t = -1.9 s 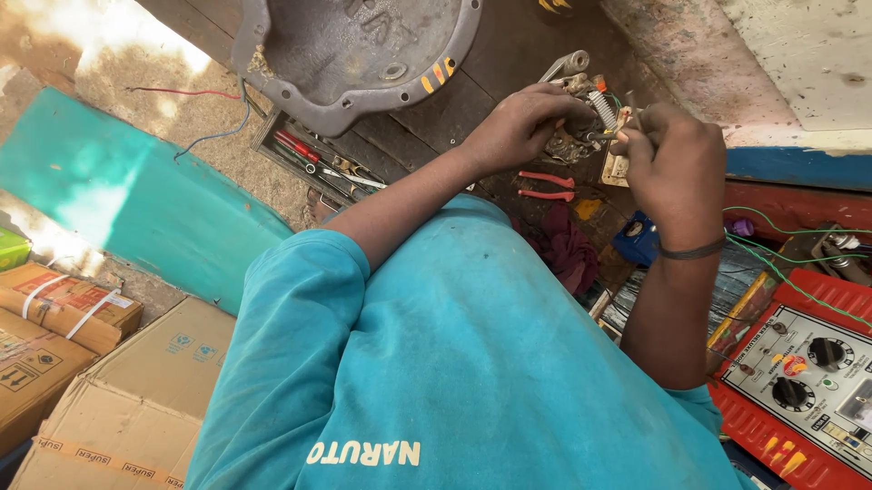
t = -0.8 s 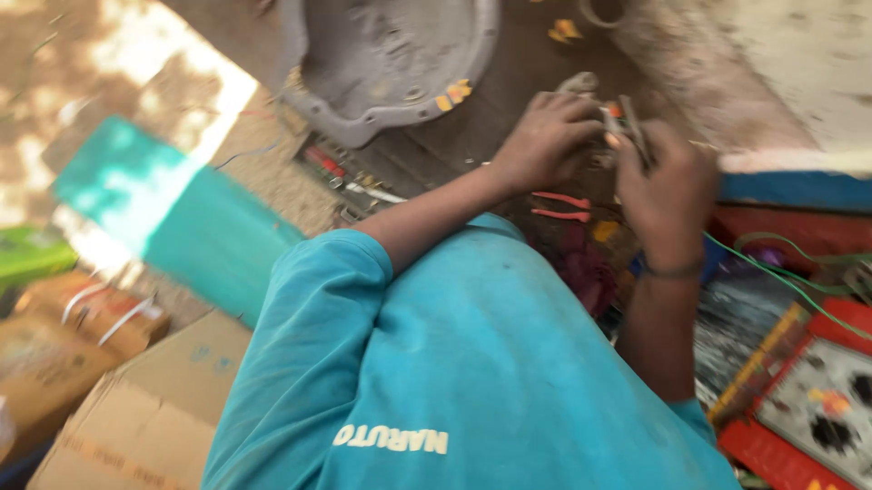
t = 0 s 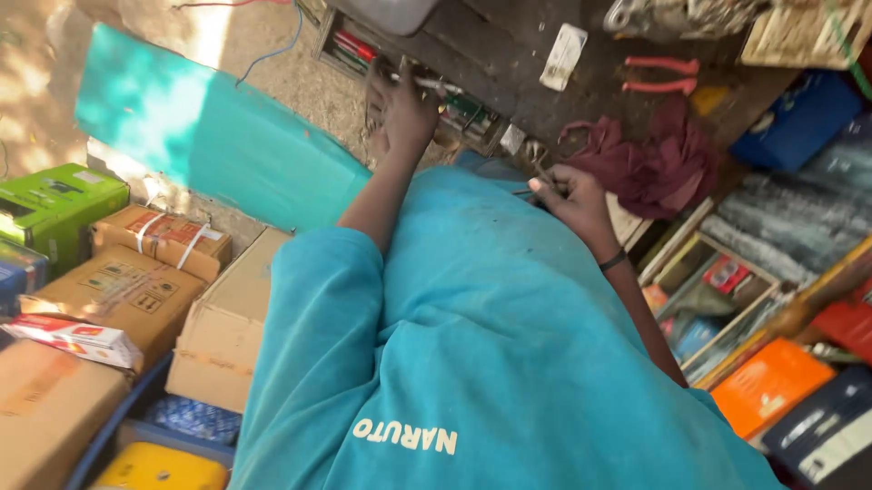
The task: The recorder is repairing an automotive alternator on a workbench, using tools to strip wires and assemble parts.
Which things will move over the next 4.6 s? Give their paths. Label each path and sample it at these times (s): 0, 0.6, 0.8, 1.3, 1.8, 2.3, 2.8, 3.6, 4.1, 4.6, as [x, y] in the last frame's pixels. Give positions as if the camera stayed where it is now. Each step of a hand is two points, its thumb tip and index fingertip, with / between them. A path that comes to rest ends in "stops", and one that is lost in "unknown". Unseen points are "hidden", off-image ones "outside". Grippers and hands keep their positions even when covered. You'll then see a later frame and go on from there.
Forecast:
metal T-handle socket wrench: [542, 182] [515, 222] [506, 219] [461, 203] [447, 155] [444, 101] [444, 111] [434, 111] [431, 107] [439, 105]
wooden tool drawer: [416, 84] [441, 110] [430, 127] [414, 132] [408, 134] [405, 127] [405, 133] [399, 133] [400, 137] [386, 137]
left hand: [436, 91]/[412, 59] [420, 101]/[423, 96] [403, 140]/[405, 135] [373, 176]/[371, 169] [365, 175]/[364, 170] [365, 169]/[351, 168] [366, 174]/[355, 169] [366, 174]/[355, 166] [368, 178]/[356, 168] [361, 181]/[356, 168]
right hand: [531, 183]/[537, 192] [512, 223]/[508, 222] [502, 221]/[497, 215] [456, 208]/[459, 202] [445, 158]/[456, 164] [438, 104]/[459, 113] [450, 114]/[458, 103] [429, 118]/[432, 95] [430, 114]/[426, 98] [434, 99]/[439, 97]

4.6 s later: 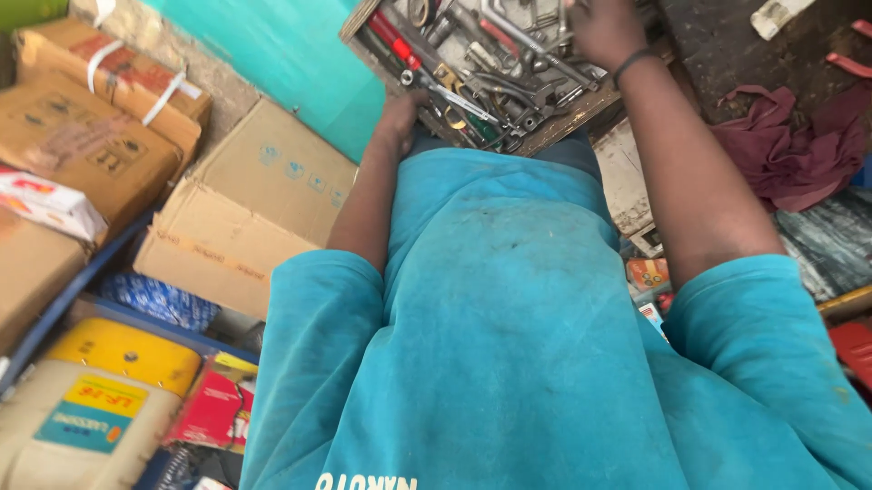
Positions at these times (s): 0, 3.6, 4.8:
metal T-handle socket wrench: [570, 16] outside [767, 416]
wooden tool drawer: [497, 57] [512, 28] outside
left hand: [428, 99]/[419, 76] [436, 93]/[417, 78] [399, 63]/[396, 60]
right hand: [568, 7]/[571, 2] outside [833, 447]/[825, 390]

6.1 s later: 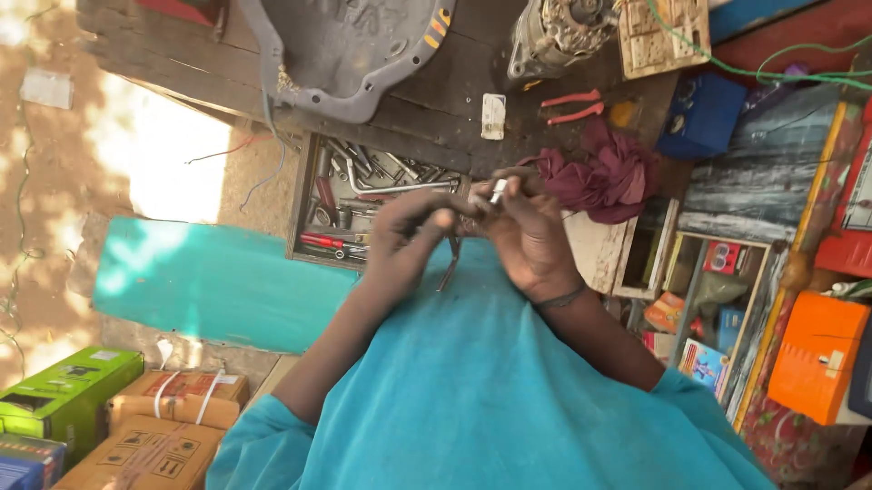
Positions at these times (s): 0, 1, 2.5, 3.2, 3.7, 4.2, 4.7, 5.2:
metal T-handle socket wrench: [456, 238] [409, 206] hidden outside [528, 14] [575, 14] [557, 16] [562, 17]
automotive alternator: [561, 34] [561, 34] [561, 34] [489, 39] [500, 38] [520, 37] [525, 33] [526, 32]
small steel socket: [499, 191] [415, 212] hidden hidden hidden [537, 26] [523, 38] [532, 38]
left hand: [456, 216]/[468, 211] [427, 229]/[430, 209] [534, 167]/[529, 150] [508, 36]/[504, 13] [504, 38]/[515, 21] [535, 88]/[484, 1] [548, 83]/outside [550, 80]/outside
right hand: [509, 193]/[505, 179] [426, 228]/[404, 219] [599, 117]/[589, 109] outside outside/[532, 0] [569, 25]/[553, 26] [557, 24]/[571, 19] [549, 24]/[573, 17]

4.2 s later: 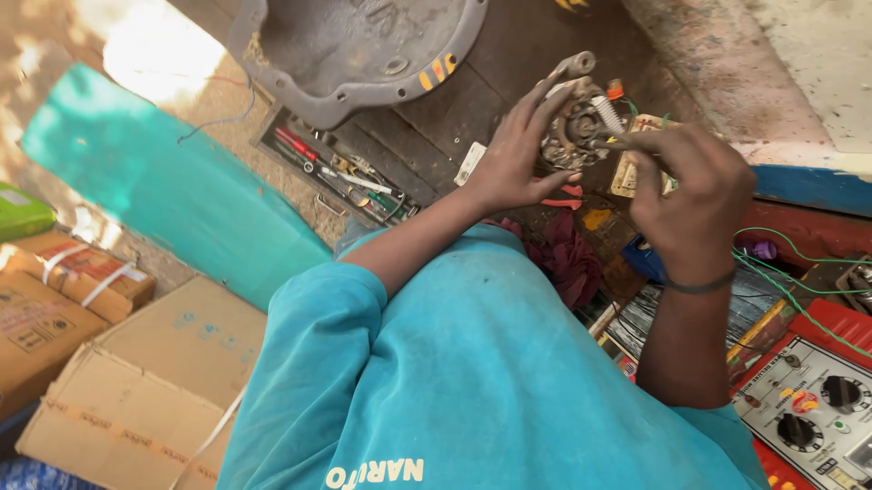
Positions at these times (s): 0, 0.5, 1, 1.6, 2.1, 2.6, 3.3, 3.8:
metal T-handle socket wrench: [646, 150] [630, 143] [631, 142] [629, 124] [627, 127] [609, 135] [639, 161] [643, 209]
automotive alternator: [578, 125] [580, 124] [580, 124] [578, 123] [579, 122] [579, 120] [571, 124] [606, 106]
small steel socket: [609, 142] [592, 145] [597, 145] hidden hidden hidden [588, 151] [597, 202]
left hand: [573, 177]/[566, 87] [585, 177]/[567, 84] [588, 175]/[565, 84] [592, 174]/[564, 83] [590, 171]/[563, 82] [588, 164]/[560, 80] [583, 179]/[561, 86] [586, 189]/[588, 140]
right hand: [635, 154]/[624, 150] [627, 150]/[641, 153] [617, 141]/[642, 149] [608, 141]/[617, 142] [607, 142]/[612, 140] [604, 146]/[602, 148] [620, 159]/[627, 160] [636, 213]/[649, 210]

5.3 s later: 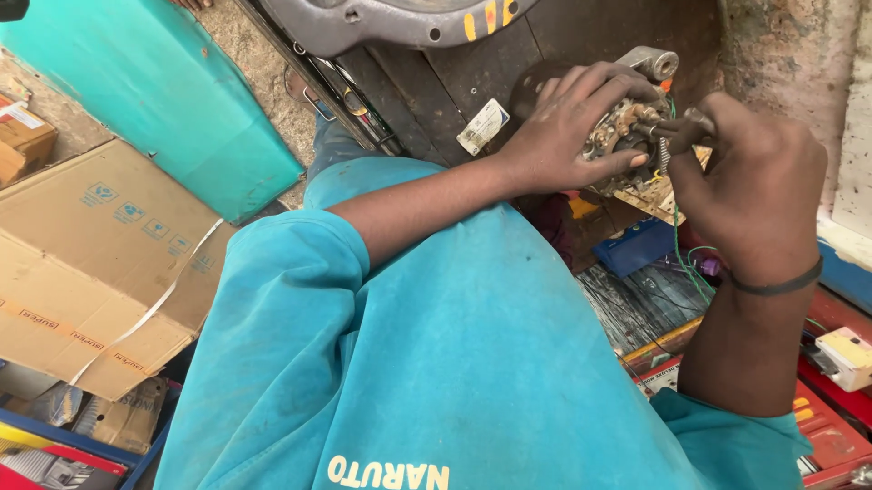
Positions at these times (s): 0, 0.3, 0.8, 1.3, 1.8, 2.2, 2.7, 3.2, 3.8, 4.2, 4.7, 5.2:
metal T-handle socket wrench: [692, 127] [689, 130] [700, 134] [717, 146] [654, 236] [600, 239] [536, 262] [491, 278] [443, 291] [428, 291] [412, 290] [406, 279]
wooden tool drawer: [341, 93] [341, 93] [341, 93] [341, 93] [341, 93] [341, 93] [341, 93] [295, 48] [312, 35] [328, 64] [320, 75] [310, 81]
automotive alternator: [620, 125] [617, 127] [623, 124] [623, 132] [617, 105] [617, 105] [617, 105] [617, 105] hidden hidden hidden hidden
small steel socket: [646, 127] [634, 133] [648, 137] [675, 150] [657, 230] [542, 178] [415, 120] [415, 120] [415, 120] [415, 120] [415, 120] hidden
left hand: [641, 164]/[649, 97] [630, 159]/[649, 95] [634, 154]/[658, 93] [638, 162]/[666, 107] [601, 207]/[634, 197] [495, 117]/[481, 111] [420, 65]/[408, 71] [315, 60]/[294, 49] [316, 62]/[319, 69] [308, 106]/[313, 110] [259, 136]/[262, 132] [238, 140]/[241, 133]
right hand: [683, 132]/[698, 138] [676, 136]/[689, 148] [680, 143]/[683, 137] [701, 151]/[695, 145] [635, 236]/[649, 247] [591, 221]/[599, 220] [516, 239]/[519, 235] [489, 282]/[500, 275] [440, 299]/[446, 294] [409, 288]/[412, 281] [420, 285]/[423, 279] [389, 262]/[391, 254]

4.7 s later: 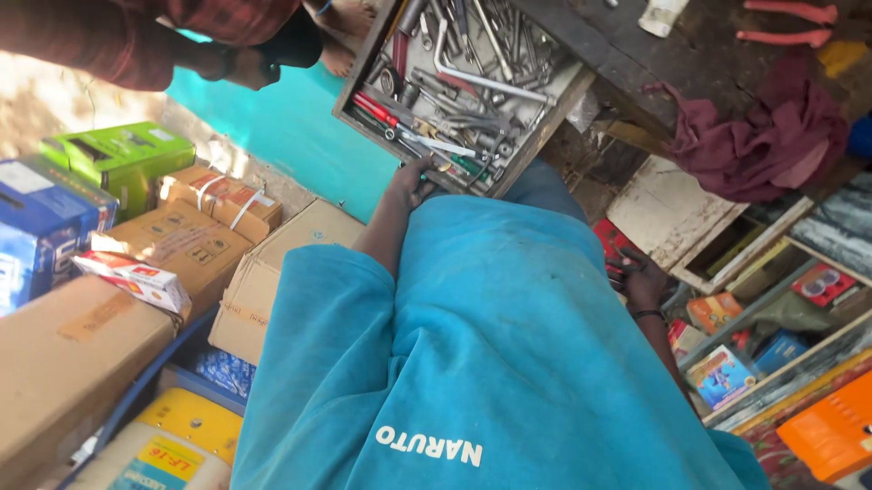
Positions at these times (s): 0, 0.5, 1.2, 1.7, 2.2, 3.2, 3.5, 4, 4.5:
metal T-handle socket wrench: [616, 265] [606, 253] [591, 233] [579, 263] hidden hidden hidden hidden hidden
wooden tool drawer: [463, 88] [451, 97] [451, 103] [471, 66] stops
left hand: [431, 159]/[431, 157] [416, 168]/[417, 164] [412, 173]/[398, 169] [415, 58]/[404, 38] [455, 9]/[440, 7] [537, 57]/[556, 4] [529, 71]/[545, 4] [509, 78]/[514, 25] [534, 73]/[533, 52]
right hand: [625, 258]/[625, 250] [581, 240]/[580, 231] [574, 230]/[574, 225] [566, 259]/[564, 254] [555, 268]/[560, 258] [574, 266]/[571, 260] [578, 257]/[574, 254] [566, 255]/[566, 250] [571, 257]/[567, 251]

